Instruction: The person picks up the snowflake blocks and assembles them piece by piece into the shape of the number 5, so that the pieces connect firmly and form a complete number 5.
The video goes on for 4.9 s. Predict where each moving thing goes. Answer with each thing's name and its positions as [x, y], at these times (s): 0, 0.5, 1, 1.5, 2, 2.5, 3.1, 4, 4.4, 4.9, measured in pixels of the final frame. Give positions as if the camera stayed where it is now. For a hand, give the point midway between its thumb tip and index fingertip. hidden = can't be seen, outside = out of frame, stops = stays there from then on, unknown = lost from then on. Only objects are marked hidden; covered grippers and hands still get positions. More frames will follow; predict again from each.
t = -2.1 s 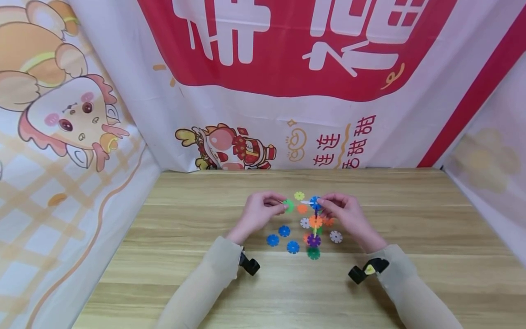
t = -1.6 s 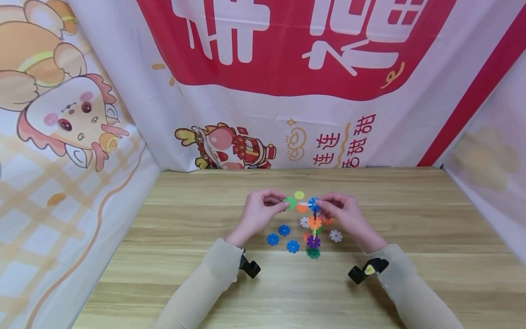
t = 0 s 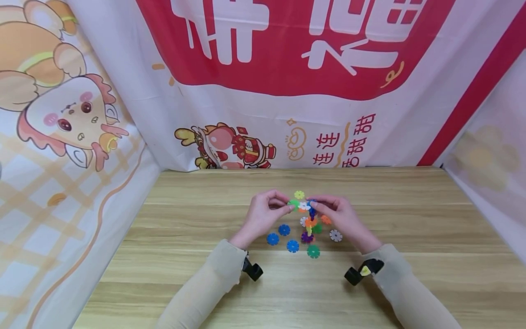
multicolored snowflake block assembly: [311, 221] [310, 222] [314, 223] [311, 223] [319, 218] [321, 221] stops
light green snowflake block: [293, 204] [295, 205] [296, 207] [297, 206] [299, 203] [302, 203] [301, 205] [302, 204] stops
yellow snowflake block: [299, 195] [299, 195] [299, 195] [299, 195] [299, 195] [299, 195] [300, 194] [297, 195] [292, 189] [289, 199]
left hand: [288, 204] [288, 205] [291, 207] [291, 208] [290, 194] [294, 185] [296, 192] [293, 195] [288, 188] [285, 197]

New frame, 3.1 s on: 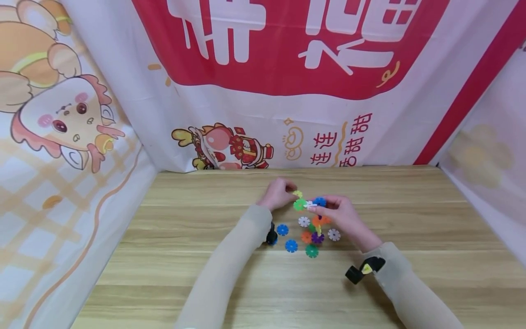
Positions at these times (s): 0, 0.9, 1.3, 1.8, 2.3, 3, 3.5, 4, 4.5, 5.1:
yellow snowflake block: [298, 194] [295, 195] [290, 188] [287, 199] [289, 205] [290, 205] [292, 204] stops
left hand: [294, 192] [291, 195] [286, 188] [283, 197] [283, 205] [285, 200] [287, 199] stops

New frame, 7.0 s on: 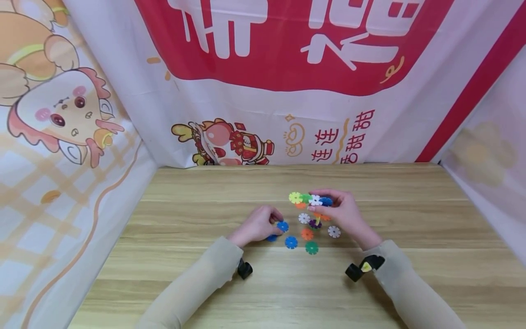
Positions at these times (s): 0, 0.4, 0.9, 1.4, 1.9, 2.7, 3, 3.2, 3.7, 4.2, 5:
multicolored snowflake block assembly: [319, 215] [319, 215] [318, 215] [318, 218] [318, 217] [319, 218] [323, 217] [324, 215] [320, 207] [312, 200] [289, 186]
light green snowflake block: [306, 198] [306, 199] [305, 199] [302, 204] [306, 204] [308, 205] [309, 204] [307, 204] [298, 199] [289, 195] [271, 195]
yellow snowflake block: [295, 197] [295, 198] [295, 199] [293, 203] [296, 204] [298, 206] [299, 207] [297, 208] [290, 204] [282, 201] [267, 202]
blue snowflake block: [283, 226] [284, 220] [280, 202] [282, 203] [285, 203] [288, 206] [289, 206] [288, 208] [281, 205] [274, 204] [265, 209]
left hand: [279, 226] [280, 219] [275, 203] [278, 203] [281, 203] [286, 207] [287, 208] [287, 209] [280, 207] [272, 203] [263, 208]
right hand: [306, 198] [306, 199] [305, 199] [303, 204] [298, 203] [298, 205] [299, 205] [298, 205] [302, 193] [306, 201] [288, 184]

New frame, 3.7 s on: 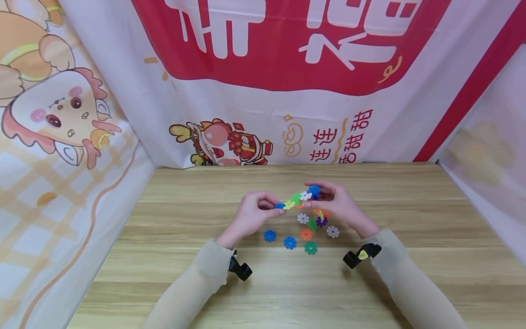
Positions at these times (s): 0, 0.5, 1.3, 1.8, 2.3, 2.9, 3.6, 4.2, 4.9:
multicolored snowflake block assembly: [319, 207] [311, 200] [287, 186] [281, 189] stops
light green snowflake block: [297, 199] [288, 195] [269, 195] [265, 199] stops
yellow snowflake block: [288, 204] [281, 201] [266, 203] stops
blue snowflake block: [279, 206] [272, 204] [263, 209] stops
orange snowflake block: [299, 206] [299, 206] [299, 206] [299, 206] [299, 206] [299, 206] [299, 206] [289, 208] [280, 209]
left hand: [278, 207] [271, 203] [262, 208] stops
right hand: [301, 193] [305, 202] [287, 184] [285, 186] [286, 188] [295, 202] [294, 206] [285, 206] [277, 208]

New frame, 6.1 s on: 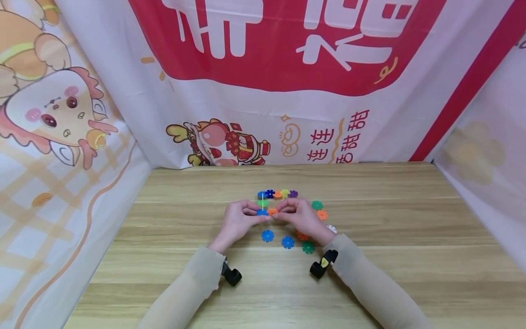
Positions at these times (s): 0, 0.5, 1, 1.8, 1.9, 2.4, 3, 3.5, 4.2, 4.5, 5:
blue snowflake block: [268, 235] [268, 235] [268, 235] [268, 235] [268, 235] [268, 235] [284, 212] [281, 212] [279, 215] stops
right hand: [270, 212] [270, 213] [271, 209] [272, 217] [270, 223] [263, 234] [282, 210] [279, 209] [276, 210] stops

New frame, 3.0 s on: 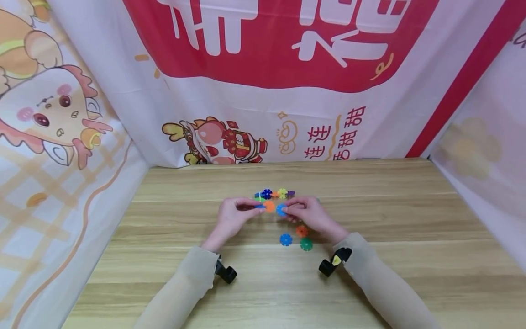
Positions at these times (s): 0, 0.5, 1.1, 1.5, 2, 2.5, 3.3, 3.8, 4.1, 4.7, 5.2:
multicolored snowflake block assembly: [275, 194] [274, 195] [274, 193] [272, 192] [270, 191] [271, 190] [265, 192] [247, 196] [240, 196] [233, 210] [233, 207]
light green snowflake block: [260, 199] [260, 201] [260, 201] [257, 199] [255, 198] [257, 196] [255, 214] [254, 226] [255, 228] [256, 224] [257, 222]
blue snowflake block: [261, 207] [260, 207] [257, 208] [256, 209] [254, 210] [254, 209] [258, 216] [268, 229] [271, 229] [273, 219] [273, 216]
orange snowflake block: [270, 207] [269, 207] [267, 211] [266, 211] [263, 210] [264, 207] [266, 211] [271, 221] [273, 220] [270, 210] [271, 208]
blue snowflake block: [281, 210] [278, 210] [276, 212] [275, 213] [273, 211] [273, 210] [274, 208] [274, 212] [273, 211] [267, 202] [268, 200]
right hand: [279, 208] [276, 207] [273, 208] [272, 209] [270, 207] [270, 205] [272, 205] [274, 207] [278, 209] [277, 235] [279, 238]

